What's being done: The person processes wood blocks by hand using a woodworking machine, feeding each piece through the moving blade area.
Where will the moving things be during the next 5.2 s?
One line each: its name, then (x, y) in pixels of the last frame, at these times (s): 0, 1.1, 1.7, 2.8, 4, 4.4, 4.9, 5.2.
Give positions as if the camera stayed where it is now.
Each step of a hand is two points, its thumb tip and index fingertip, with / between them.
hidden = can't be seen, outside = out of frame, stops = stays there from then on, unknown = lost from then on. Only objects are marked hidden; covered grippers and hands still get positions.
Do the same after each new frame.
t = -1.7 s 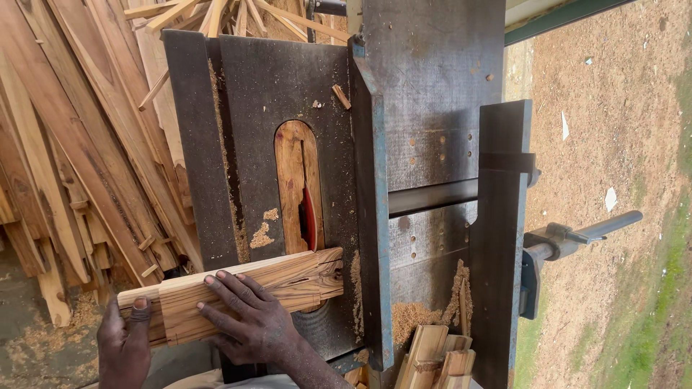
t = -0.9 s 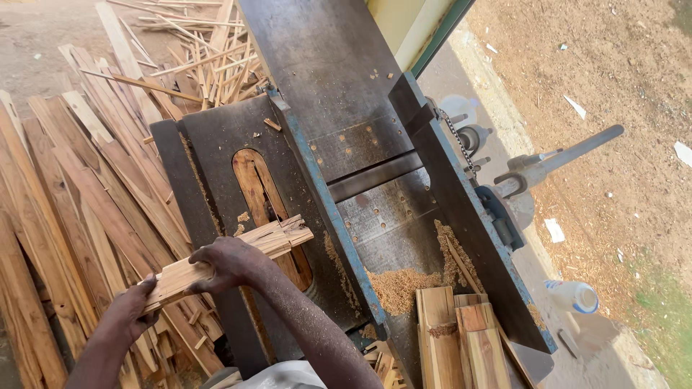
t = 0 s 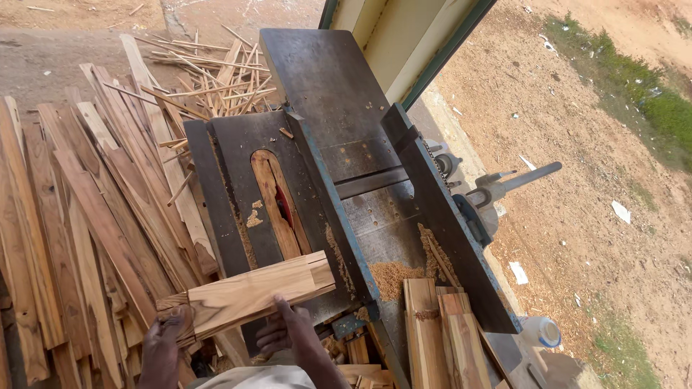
wood block with dark grain and notched ends: (249, 295) (234, 274) (230, 270) (250, 308) (241, 268) (238, 262) (272, 257) (272, 286)
left hand: (177, 309)/(182, 310) (161, 281)/(163, 292) (155, 278)/(156, 291) (181, 321)/(169, 315) (172, 272)/(176, 282) (169, 265)/(172, 278) (201, 255)/(206, 271) (235, 262)/(230, 271)
right hand: (277, 298)/(268, 321) (212, 297)/(215, 251) (209, 289)/(214, 242) (241, 327)/(231, 299) (215, 304)/(208, 258) (216, 292)/(206, 245) (238, 288)/(234, 250) unknown

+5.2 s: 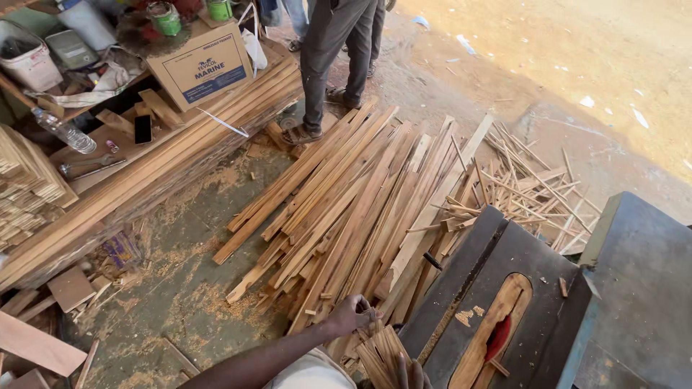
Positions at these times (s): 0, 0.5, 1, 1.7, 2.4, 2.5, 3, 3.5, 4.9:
reddish wood block with notched ends: outside outside outside (392, 334) (362, 323) (363, 318) (368, 320) (360, 342) (347, 345)
left hand: (383, 311)/(371, 310) (340, 321)/(337, 328) (351, 322)/(344, 325) (367, 360)/(389, 320) (341, 276)/(320, 262) (346, 271)/(324, 259) (350, 268)/(340, 273) (352, 277)/(340, 282) (323, 296)/(313, 295)

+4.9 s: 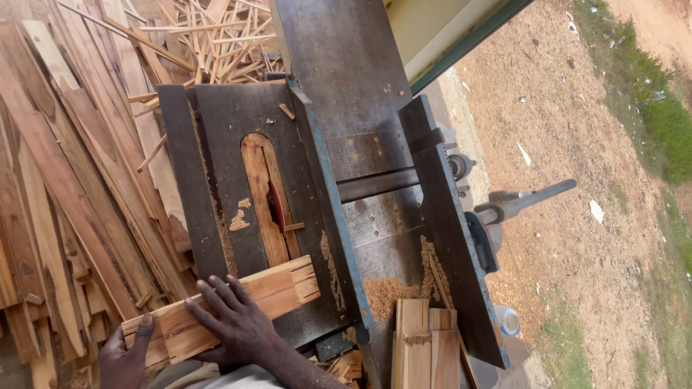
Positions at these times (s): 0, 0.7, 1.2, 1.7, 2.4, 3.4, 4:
reddish wood block with notched ends: (222, 310) (219, 278) (215, 279) (220, 252) (241, 311) (220, 287) (217, 284)
left hand: (147, 314)/(143, 317) (145, 284)/(139, 287) (136, 283)/(131, 294) (144, 250)/(152, 264) (149, 315)/(162, 313) (149, 289)/(146, 299) (143, 291)/(137, 299)
right hand: (201, 352)/(191, 295) (191, 310)/(188, 256) (191, 305)/(188, 251) (195, 295)/(197, 248) (267, 330)/(277, 308) (196, 326)/(204, 268) (192, 311)/(204, 259)

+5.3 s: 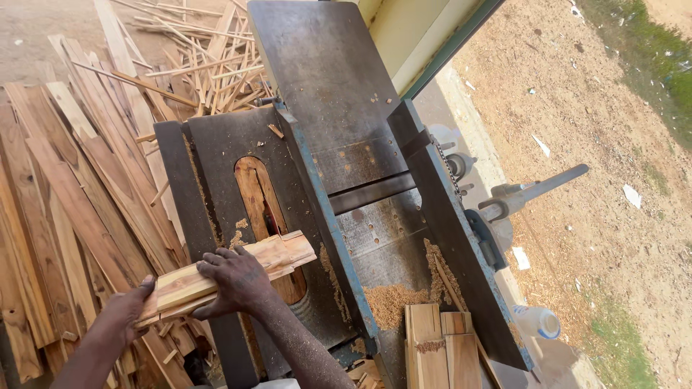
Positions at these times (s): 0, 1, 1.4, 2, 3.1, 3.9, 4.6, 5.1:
reddish wood block with notched ends: (222, 279) (228, 317) (234, 308) (224, 283) (274, 344) (331, 212) (307, 319) (313, 305)
left hand: (149, 272)/(157, 290) (108, 344)/(119, 337) (166, 326)/(166, 333) (156, 285)/(156, 301) (235, 350)/(228, 349) outside/(252, 367) outside/(254, 377) outside/(258, 384)
right hand: (195, 318)/(203, 261) (224, 363)/(220, 356) (202, 360)/(197, 305) (190, 327)/(190, 271) (254, 369)/(278, 325) (339, 232)/(348, 225) (314, 375)/(312, 335) (323, 352)/(318, 320)

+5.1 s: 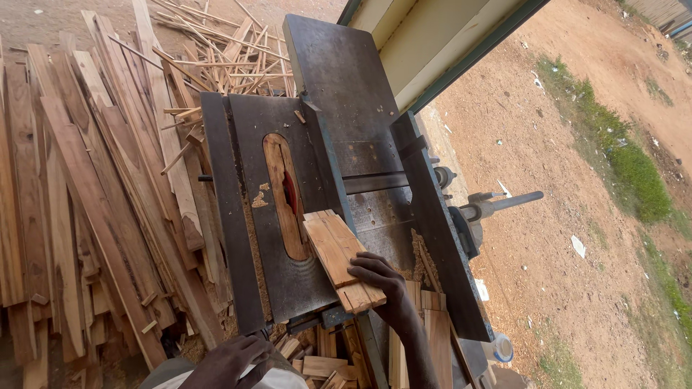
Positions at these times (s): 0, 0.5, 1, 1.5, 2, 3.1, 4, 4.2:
reddish wood block with notched ends: (343, 260) (370, 290) outside hidden hidden hidden hidden hidden
pale wood block with brown stain: (411, 297) (411, 297) (411, 297) (411, 297) (413, 343) (258, 267) (254, 231) (254, 231)
left hand: (269, 365)/(271, 352) (269, 363)/(272, 349) (280, 354)/(280, 347) (284, 365)/(286, 354) (310, 379)/(315, 343) (205, 280)/(199, 288) stops
right hand: (348, 302)/(348, 271) (377, 332)/(383, 295) outside (376, 348)/(417, 331) (397, 369)/(397, 361) (230, 313)/(233, 266) (231, 300)/(236, 266) (232, 299)/(237, 265)

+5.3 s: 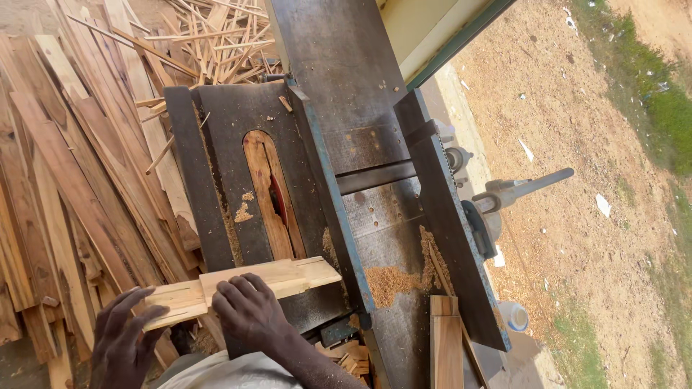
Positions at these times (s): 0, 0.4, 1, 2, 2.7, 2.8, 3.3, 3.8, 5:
pale wood block with brown stain: (238, 290) (238, 285) (240, 271) (240, 261) (245, 257) (244, 281) (254, 291) (226, 292) (224, 269)
left hand: (175, 322)/(161, 307) (173, 300)/(164, 293) (174, 287)/(177, 291) (166, 271)/(168, 278) (174, 265)/(177, 278) (174, 275)/(175, 291) (146, 303)/(166, 301) (161, 286)/(157, 295) (157, 280)/(157, 291)
right hand: (215, 310)/(220, 295) (193, 337)/(199, 280) (186, 312)/(200, 266) (186, 302)/(204, 252) (194, 312)/(211, 258) (205, 321)/(208, 273) (271, 312)/(275, 293) (209, 338)/(222, 294) (204, 307)/(215, 261)

